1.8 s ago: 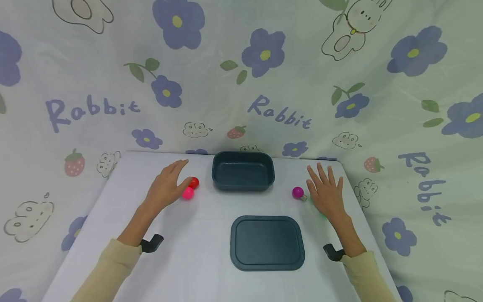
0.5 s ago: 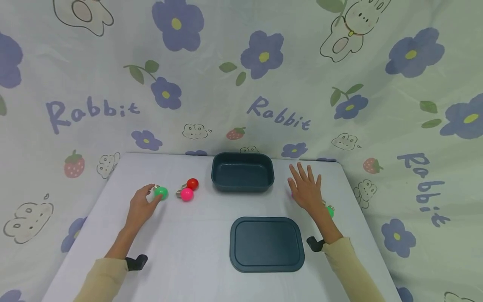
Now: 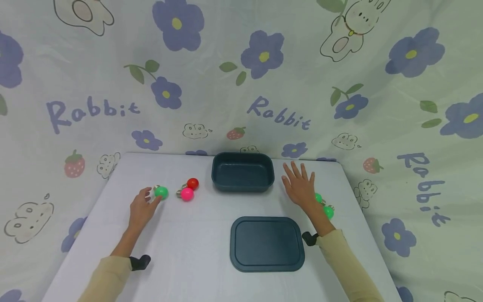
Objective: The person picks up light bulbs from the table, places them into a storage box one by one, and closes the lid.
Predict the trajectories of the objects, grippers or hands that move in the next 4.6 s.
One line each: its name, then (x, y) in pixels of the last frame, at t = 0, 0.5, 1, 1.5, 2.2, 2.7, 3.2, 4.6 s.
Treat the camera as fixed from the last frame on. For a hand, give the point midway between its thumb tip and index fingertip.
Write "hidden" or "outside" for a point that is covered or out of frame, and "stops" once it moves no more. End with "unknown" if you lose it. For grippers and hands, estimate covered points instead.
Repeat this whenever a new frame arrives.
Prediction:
green light bulb: (162, 193) (162, 193) (162, 193) (161, 192) (161, 192) (166, 182) (194, 176) (234, 173)
left hand: (144, 194) (144, 193) (146, 191) (149, 190) (150, 190) (155, 182) (184, 177) (224, 173)

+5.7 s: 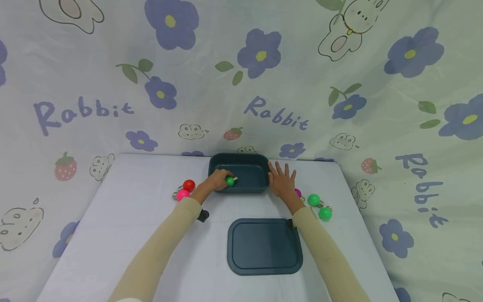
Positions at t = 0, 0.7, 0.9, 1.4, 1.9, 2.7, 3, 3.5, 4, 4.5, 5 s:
red light bulb: (189, 185) (189, 185) (189, 185) (189, 185) (189, 185) (189, 182) (190, 175) (202, 164) (217, 162) (227, 164) (230, 165)
left hand: (222, 181) (215, 172) (205, 169) (180, 176) (178, 182) (178, 180) (179, 174) (192, 163) (209, 161) (219, 163) (222, 164)

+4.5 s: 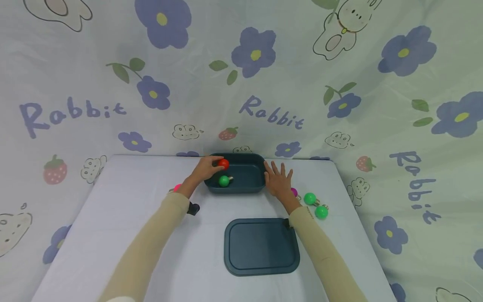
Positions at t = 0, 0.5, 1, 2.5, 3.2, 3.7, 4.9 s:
left hand: (215, 163) (217, 165) (217, 166) (210, 166) (164, 183) (162, 190) (163, 191)

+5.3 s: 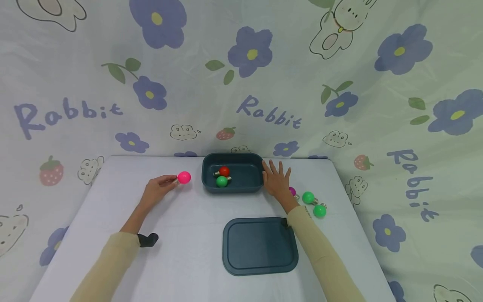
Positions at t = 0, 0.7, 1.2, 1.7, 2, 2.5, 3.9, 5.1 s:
pink light bulb: (183, 178) (218, 168) (240, 171) (248, 173) (249, 175) (250, 178) stops
left hand: (167, 181) (202, 169) (226, 171) (234, 173) (236, 175) (238, 177) (229, 169) (199, 165)

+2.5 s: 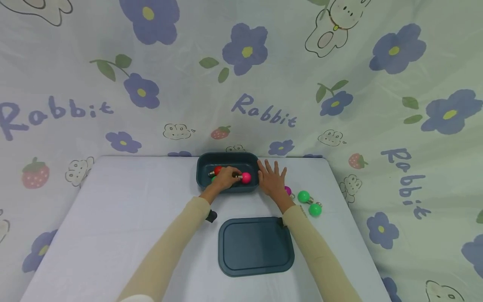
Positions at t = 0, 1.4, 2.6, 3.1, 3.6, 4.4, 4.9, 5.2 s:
left hand: (233, 177) (224, 168) (193, 165) stops

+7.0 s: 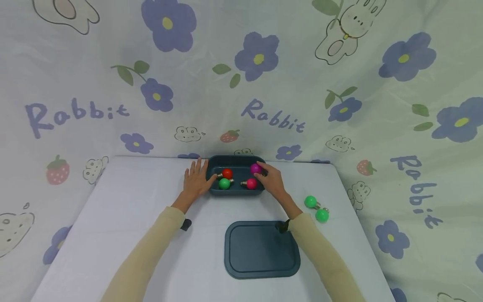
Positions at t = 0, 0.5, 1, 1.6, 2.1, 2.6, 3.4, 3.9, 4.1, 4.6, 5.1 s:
purple light bulb: (256, 169) (250, 169) (247, 171) (243, 176) stops
right hand: (248, 169) (243, 169) (239, 170) (235, 176) (234, 177) (238, 174) (275, 175) (304, 186) (313, 190) (321, 205) (318, 213)

